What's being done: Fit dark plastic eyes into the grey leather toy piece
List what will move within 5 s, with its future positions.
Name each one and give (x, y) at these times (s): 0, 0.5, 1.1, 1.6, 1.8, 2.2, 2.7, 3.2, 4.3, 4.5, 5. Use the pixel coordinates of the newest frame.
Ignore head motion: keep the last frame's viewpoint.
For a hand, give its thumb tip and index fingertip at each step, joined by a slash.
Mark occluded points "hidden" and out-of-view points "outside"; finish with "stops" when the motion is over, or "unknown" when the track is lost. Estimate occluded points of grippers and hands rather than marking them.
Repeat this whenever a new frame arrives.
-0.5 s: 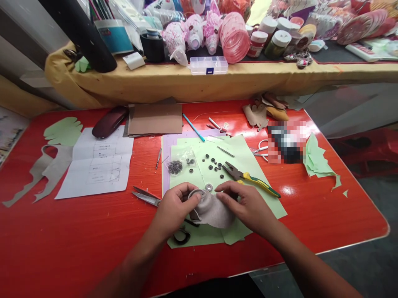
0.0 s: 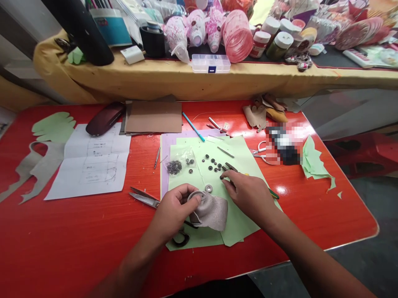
grey leather toy piece: (210, 210) (208, 210) (208, 209) (205, 213) (205, 213) (206, 209) (209, 208) (209, 208) (209, 207) (210, 208) (210, 219)
dark plastic eye: (221, 177) (221, 178) (218, 181) (207, 200) (207, 201) (209, 201) stops
left hand: (205, 195)/(200, 199) (205, 195)/(201, 198) (203, 195)/(200, 198) (206, 199)/(203, 200) (207, 201)/(204, 201) (205, 203)/(206, 201) (208, 205)/(209, 202) (208, 203)/(208, 202) (208, 200)/(208, 201) (208, 201)/(208, 201) (211, 203)/(208, 203)
right hand: (226, 181)/(225, 178) (225, 182)/(226, 180) (221, 181)/(220, 184) (212, 202)/(209, 203) (213, 203)/(209, 203) (216, 204)/(211, 205) (219, 203)/(213, 204) (217, 201)/(213, 202) (215, 198)/(211, 193) (214, 200)/(210, 201) (211, 200)/(212, 208)

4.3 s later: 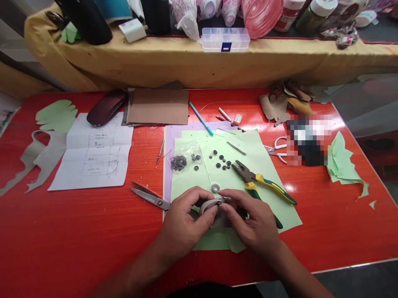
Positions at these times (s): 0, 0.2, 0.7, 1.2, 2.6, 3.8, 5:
grey leather toy piece: (216, 213) (217, 214) (217, 225) (214, 226) (234, 234) (268, 241) (263, 235)
green and yellow pliers: (256, 182) (256, 182) (256, 182) (256, 182) (265, 189) (263, 200) (253, 196)
left hand: (215, 205)/(215, 205) (215, 205)/(215, 205) (218, 207)/(215, 206) (219, 210)/(213, 206) (232, 214)/(222, 207) (268, 210)/(257, 188) (246, 201)/(238, 199)
right hand: (224, 203)/(219, 196) (222, 204)/(217, 204) (218, 204)/(219, 212) (217, 204)/(219, 210) (268, 201)/(264, 190) (274, 214)/(258, 196) (246, 219)/(229, 187)

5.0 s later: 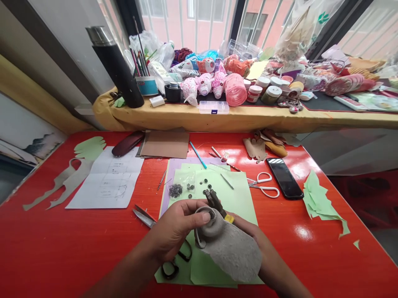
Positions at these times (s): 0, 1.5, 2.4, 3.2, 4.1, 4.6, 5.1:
grey leather toy piece: (226, 243) (192, 226) (195, 229) (194, 227) (193, 229) (192, 224) (189, 229)
green and yellow pliers: (228, 218) (228, 230) (226, 231) (224, 229) (224, 232) (222, 228) (215, 228)
left hand: (214, 215)/(214, 217) (197, 216)/(196, 215) (199, 214)/(197, 216) (197, 211)/(197, 213) (195, 212)/(195, 213) (197, 208)/(199, 200) (204, 213)/(200, 208)
right hand: (220, 236)/(212, 210) (233, 243)/(218, 221) (231, 241)/(216, 218) (231, 240)/(215, 219) (232, 244)/(216, 222) (230, 241)/(214, 220) (226, 242)/(208, 218)

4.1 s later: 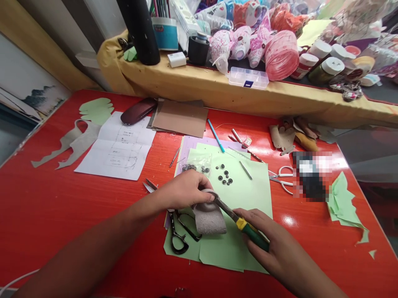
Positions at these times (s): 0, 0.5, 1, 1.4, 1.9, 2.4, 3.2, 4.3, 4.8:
grey leather toy piece: (209, 215) (209, 210) (208, 217) (210, 223) (214, 225) (214, 223) (213, 221) (207, 213) (213, 215)
green and yellow pliers: (241, 223) (239, 219) (234, 219) (236, 225) (239, 226) (239, 226) (234, 222) (240, 231) (272, 212)
left hand: (213, 199)/(211, 199) (218, 195)/(216, 186) (229, 205)/(220, 196) (228, 208)/(222, 201) (232, 210)/(227, 199) (230, 209)/(229, 201) (225, 202)/(224, 199) (207, 193)/(202, 200) (218, 188)/(209, 192)
right hand: (248, 236)/(232, 211) (247, 233)/(231, 209) (243, 234)/(225, 207) (232, 241)/(227, 209) (231, 239)/(227, 215) (236, 237)/(230, 221) (240, 237)/(231, 220) (245, 246)/(239, 250) (275, 222)/(270, 214)

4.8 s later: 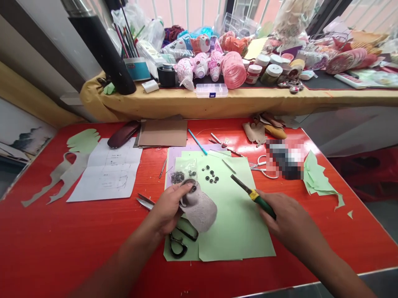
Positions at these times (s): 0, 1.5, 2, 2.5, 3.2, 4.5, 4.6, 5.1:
grey leather toy piece: (199, 208) (211, 230) (213, 233) (212, 233) (211, 231) (203, 225) (201, 223) (199, 219)
dark plastic eye: (193, 188) (214, 212) (214, 211) (213, 211) (212, 214) (216, 209) (215, 207) (212, 197)
left hand: (198, 183)/(195, 190) (215, 203)/(213, 215) (220, 203)/(215, 215) (217, 204)/(216, 213) (216, 208)/(214, 215) (203, 203)/(202, 208) (200, 201)/(200, 206) (198, 201)/(198, 204)
right hand: (258, 204)/(255, 199) (220, 210)/(218, 212) (219, 211)/(213, 210) (217, 211)/(213, 211) (217, 213)/(215, 216) (218, 208)/(219, 212) (218, 206)/(218, 210) (217, 195)/(213, 194)

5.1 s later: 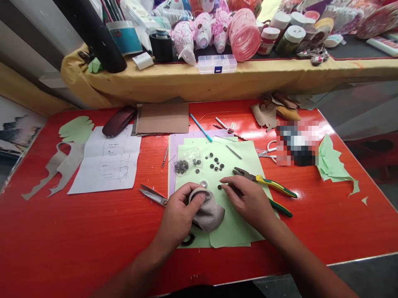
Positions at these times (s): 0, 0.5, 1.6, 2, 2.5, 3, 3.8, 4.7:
grey leather toy piece: (207, 210) (211, 215) (214, 220) (216, 219) (215, 217) (216, 214) (217, 228) (213, 211)
left hand: (205, 192)/(205, 195) (210, 194)/(210, 197) (212, 209)/(209, 210) (213, 204)/(209, 205) (209, 203)/(207, 205) (215, 198)/(210, 198) (216, 210)/(211, 211) (206, 195)/(202, 198)
right hand: (225, 185)/(220, 183) (214, 198)/(214, 201) (213, 207)/(214, 212) (215, 201)/(214, 208) (213, 202)/(212, 206) (213, 196)/(215, 203) (214, 209)/(216, 216) (223, 187)/(221, 186)

